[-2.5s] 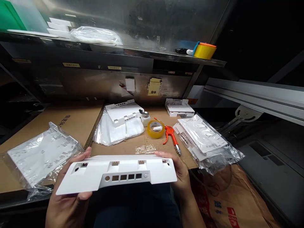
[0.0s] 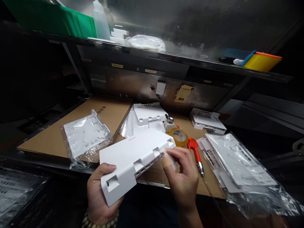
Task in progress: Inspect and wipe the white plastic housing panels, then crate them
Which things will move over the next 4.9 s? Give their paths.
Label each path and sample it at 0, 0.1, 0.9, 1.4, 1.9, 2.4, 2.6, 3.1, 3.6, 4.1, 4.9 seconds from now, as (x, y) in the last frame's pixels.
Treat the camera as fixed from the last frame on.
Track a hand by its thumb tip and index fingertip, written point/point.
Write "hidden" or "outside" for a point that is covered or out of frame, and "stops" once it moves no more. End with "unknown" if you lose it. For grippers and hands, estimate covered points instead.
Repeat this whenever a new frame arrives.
white plastic housing panel: (134, 160) (135, 159) (134, 160) (134, 157) (129, 156) (137, 157) (138, 157) (132, 160) (140, 167) (142, 165) (151, 166)
small white wiping sponge: (170, 158) (168, 160) (146, 174) (158, 166) (134, 183) (144, 186) (187, 166) (197, 163) (192, 160) (197, 161) (195, 161)
left hand: (117, 164)/(117, 148) (117, 163)/(118, 148) (119, 165)/(115, 167) (118, 163)/(120, 150) (117, 164)/(116, 160) (118, 156)/(123, 148) (109, 151)/(119, 146) (83, 152)/(107, 142) (84, 162)/(106, 155) (122, 162)/(119, 155) (128, 167)/(135, 169)
right hand: (166, 157)/(165, 152) (162, 160)/(162, 155) (145, 170)/(143, 168) (156, 168)/(158, 156) (133, 180)/(131, 176) (143, 183)/(143, 182) (185, 167)/(187, 164) (199, 162)/(194, 159) (192, 159)/(185, 156) (199, 163)/(195, 159) (198, 160)/(192, 158)

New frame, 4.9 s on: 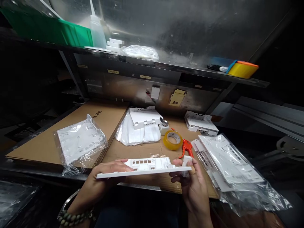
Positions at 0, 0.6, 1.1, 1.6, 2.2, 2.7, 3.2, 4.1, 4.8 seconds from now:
white plastic housing panel: (145, 169) (135, 148) (133, 147) (135, 155) (138, 159) (139, 162) (143, 153) (132, 155) (117, 163)
small white wiping sponge: (187, 162) (166, 122) (167, 123) (144, 157) (161, 150) (191, 140) (167, 164) (115, 192) (161, 161)
left hand: (122, 171)/(129, 173) (131, 158)/(133, 150) (129, 160)/(133, 152) (131, 170)/(140, 161) (133, 173)/(140, 165) (134, 171)/(133, 163) unknown
right hand: (189, 162)/(185, 160) (165, 120)/(167, 120) (165, 123)/(164, 124) (148, 157)/(146, 154) (158, 152)/(156, 152) (189, 140)/(187, 139) (168, 166)/(165, 161) (123, 191)/(117, 188) (166, 164)/(163, 160)

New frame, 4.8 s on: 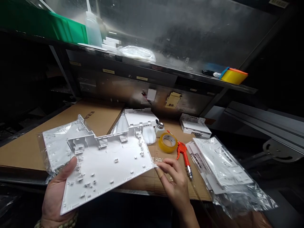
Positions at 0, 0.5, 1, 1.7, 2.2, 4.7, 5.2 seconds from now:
white plastic housing panel: (109, 168) (110, 177) (120, 178) (138, 178) (134, 171) outside (100, 219)
small white wiping sponge: (156, 165) (165, 155) (164, 150) (144, 143) (170, 140) stops
left hand: (75, 157)/(86, 148) (78, 166)/(91, 157) unknown
right hand: (161, 168)/(157, 165) (166, 157)/(163, 154) (168, 153)/(165, 149) (146, 147)/(143, 142) (170, 137)/(171, 136) unknown

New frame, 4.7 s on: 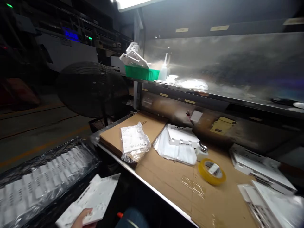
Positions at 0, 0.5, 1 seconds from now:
white plastic housing panel: (93, 199) (143, 206) (209, 214)

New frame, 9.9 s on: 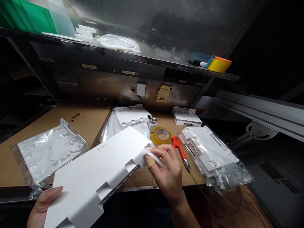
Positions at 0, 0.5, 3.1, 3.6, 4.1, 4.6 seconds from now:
white plastic housing panel: (99, 178) (99, 178) (115, 173) (118, 171) (120, 165) (123, 180)
small white wiping sponge: (155, 158) (155, 159) (125, 197) (122, 191) (156, 165) (172, 155)
right hand: (150, 157)/(150, 152) (152, 157)/(151, 153) (123, 191)/(119, 192) (120, 185)/(117, 184) (153, 166)/(156, 162) (170, 155)/(167, 152)

